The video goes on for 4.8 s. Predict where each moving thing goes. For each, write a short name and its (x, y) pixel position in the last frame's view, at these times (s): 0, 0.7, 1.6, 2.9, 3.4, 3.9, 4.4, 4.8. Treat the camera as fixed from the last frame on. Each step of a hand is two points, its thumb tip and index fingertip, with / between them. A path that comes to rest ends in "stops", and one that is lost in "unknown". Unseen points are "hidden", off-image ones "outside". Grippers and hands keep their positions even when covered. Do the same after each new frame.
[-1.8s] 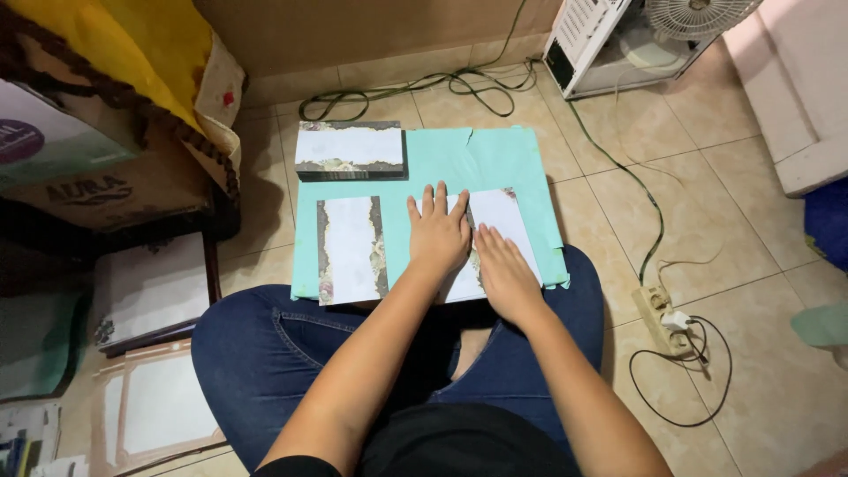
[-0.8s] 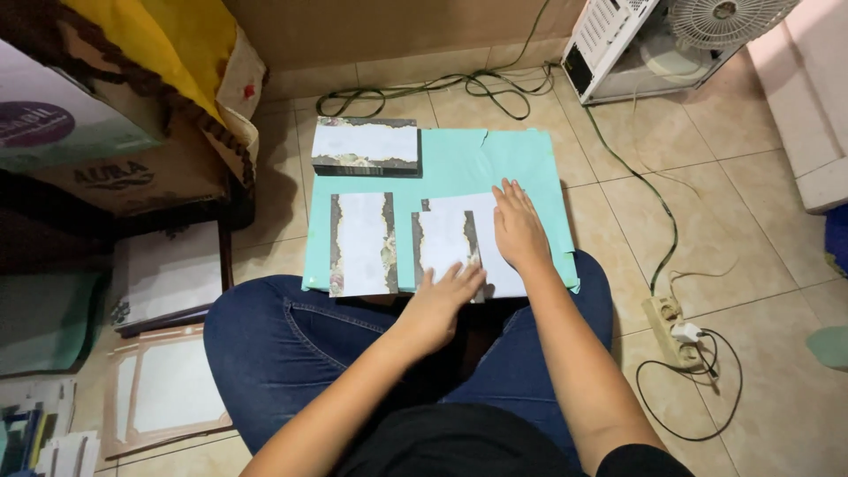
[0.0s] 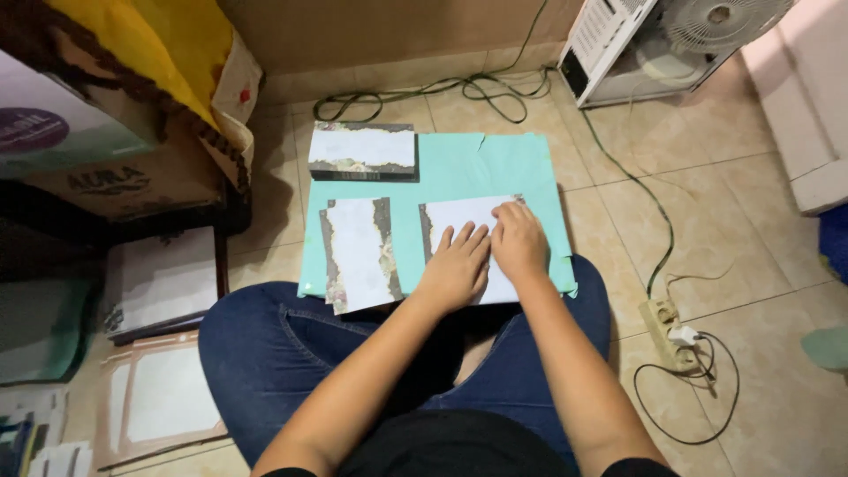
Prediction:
white card with dark floral border: (474, 245) (476, 248) (461, 245) (458, 250) stops
left hand: (486, 266)/(489, 238) (489, 260)/(483, 233) (473, 245)/(474, 220) (469, 234)/(467, 204) stops
right hand: (500, 222)/(494, 217) (522, 265)/(524, 244) (489, 273)/(483, 243) (484, 231)/(471, 203) (492, 264)/(483, 233) (491, 251)/(481, 222) (482, 219)/(472, 193) (491, 257)/(483, 229)

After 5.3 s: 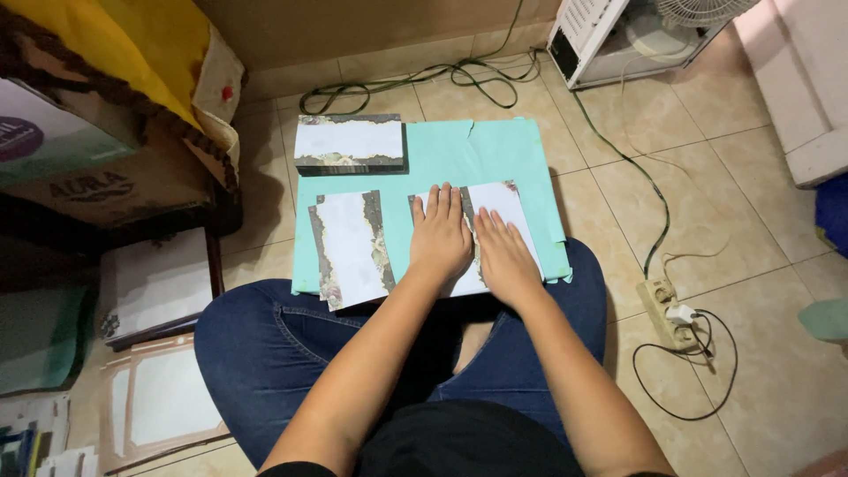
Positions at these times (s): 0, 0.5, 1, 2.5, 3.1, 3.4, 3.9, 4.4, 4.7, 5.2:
white card with dark floral border: (448, 244) (448, 245) (447, 246) (444, 247) (448, 246) (446, 243) (448, 242) (424, 223) (348, 253) (353, 252)
white card with dark floral border: (501, 205) (501, 205) (501, 205) (501, 205) (501, 205) (501, 205) (501, 205) (501, 205) (501, 205) (460, 240)
left hand: (464, 221)/(457, 192) (471, 235)/(470, 204) (461, 229)/(454, 198) (455, 227)/(448, 198) (460, 229)/(451, 199) (482, 254)/(482, 220) (478, 303)/(482, 253) (431, 276)/(467, 236) (386, 285)/(396, 256) (485, 252)/(477, 217)
right hand: (484, 245)/(476, 217) (484, 238)/(474, 208) (486, 248)/(467, 219) (472, 217)/(454, 191) (473, 215)/(459, 190) (491, 199)/(480, 176) (494, 195)/(482, 179) (494, 193)/(484, 179) (487, 194)/(481, 181) (485, 198)/(480, 189)

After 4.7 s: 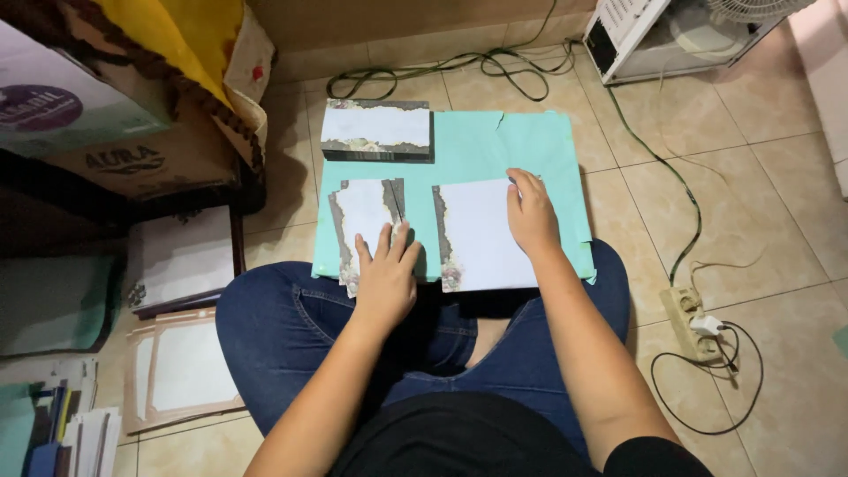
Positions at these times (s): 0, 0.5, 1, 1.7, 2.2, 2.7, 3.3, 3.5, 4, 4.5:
left hand: (406, 273)/(418, 245) (508, 246)/(502, 210) (508, 243)/(497, 204) (501, 218)/(498, 204) (471, 214)/(467, 177) (496, 233)/(496, 203) (489, 214)/(491, 182) (488, 214)/(484, 184) stops
right hand: (513, 187)/(508, 173) (512, 191)/(507, 182) (545, 247)/(558, 232) (516, 269)/(510, 235) (507, 255)/(500, 225) (513, 252)/(503, 218) (512, 255)/(501, 222) (506, 232)/(496, 200) (513, 255)/(496, 225) (505, 217)/(493, 189)

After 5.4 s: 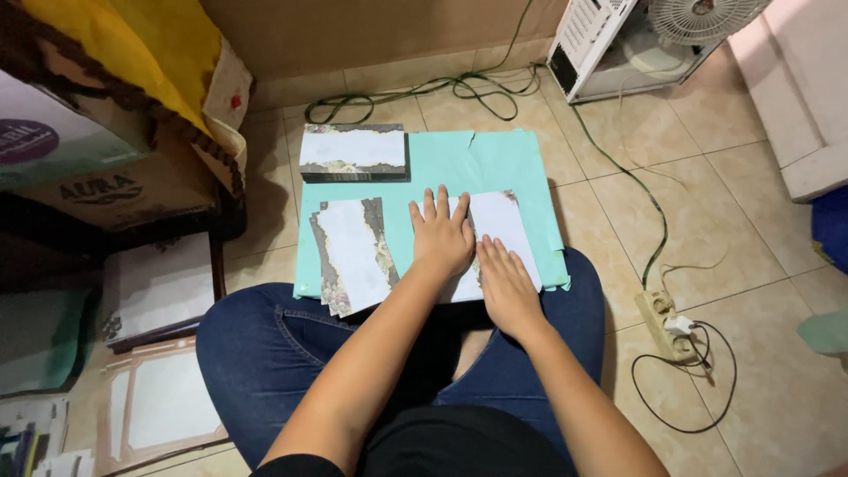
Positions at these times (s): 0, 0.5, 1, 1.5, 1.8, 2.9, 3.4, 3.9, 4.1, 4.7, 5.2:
right hand: (487, 273)/(478, 243) (480, 231)/(469, 204) (481, 230)/(461, 202) (485, 258)/(468, 230) (479, 229)/(466, 204) (486, 258)/(470, 231) (481, 239)/(471, 210) (479, 230)/(468, 202) (482, 233)/(469, 205) (482, 231)/(461, 202) (483, 243)/(471, 215)

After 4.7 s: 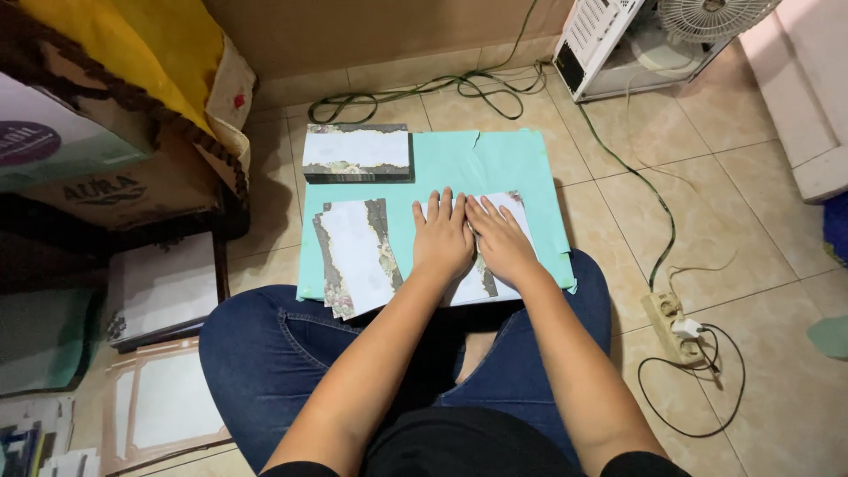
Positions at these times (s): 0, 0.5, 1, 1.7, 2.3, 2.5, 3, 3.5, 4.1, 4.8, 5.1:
white card with dark floral border: (453, 250) (451, 251) (452, 251) (453, 251) (452, 251) (452, 248) (454, 250) (454, 246) (404, 220) (361, 252) (361, 250)
left hand: (466, 222)/(462, 197) (466, 225)/(463, 199) (464, 224)/(458, 197) (464, 223)/(458, 198) (466, 225)/(460, 199) (476, 227)/(476, 201) (485, 283)/(493, 258) (485, 305)/(489, 269) (452, 272)/(471, 245) (431, 286)/(412, 279) (489, 266)/(492, 238)
right hand: (486, 233)/(465, 204) (487, 245)/(475, 217) (488, 250)/(476, 221) (488, 252)/(477, 223) (488, 249)/(479, 222) (493, 266)/(484, 238) (501, 231)/(491, 205) (506, 227)/(495, 203) stops

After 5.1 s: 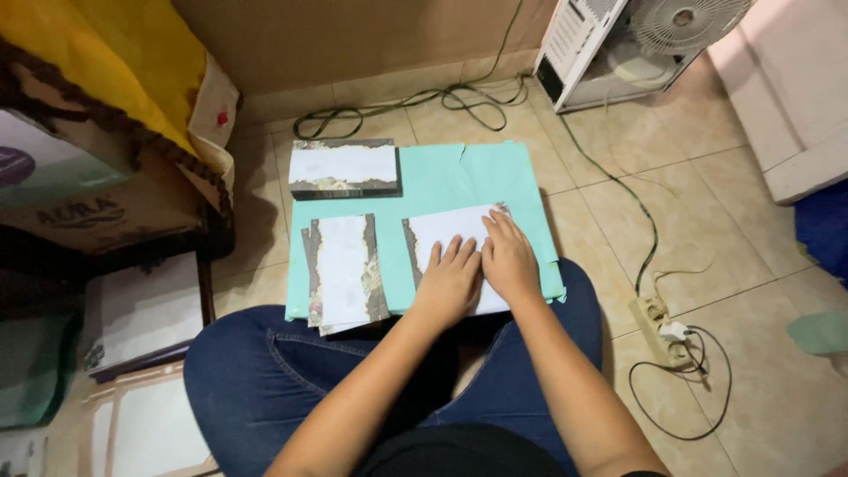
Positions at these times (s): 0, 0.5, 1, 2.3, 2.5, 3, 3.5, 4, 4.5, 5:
white card with dark floral border: (461, 254) (465, 253) (460, 257) (448, 259) (448, 259) (442, 265) stops
left hand: (477, 280)/(478, 252) (476, 273)/(467, 240) (477, 270)/(467, 240) (472, 257)/(474, 241) (465, 256)/(472, 243) (464, 255)/(454, 224) (462, 247)/(462, 216) (452, 241)/(444, 213) stops
right hand: (489, 242)/(484, 219) (504, 257)/(517, 240) (502, 253)/(495, 239) (483, 266)/(475, 242) (479, 267)/(472, 243) (484, 276)/(463, 247) (483, 286)/(473, 257) (482, 285)/(463, 255) (470, 241)/(456, 212) (478, 268)/(465, 240)

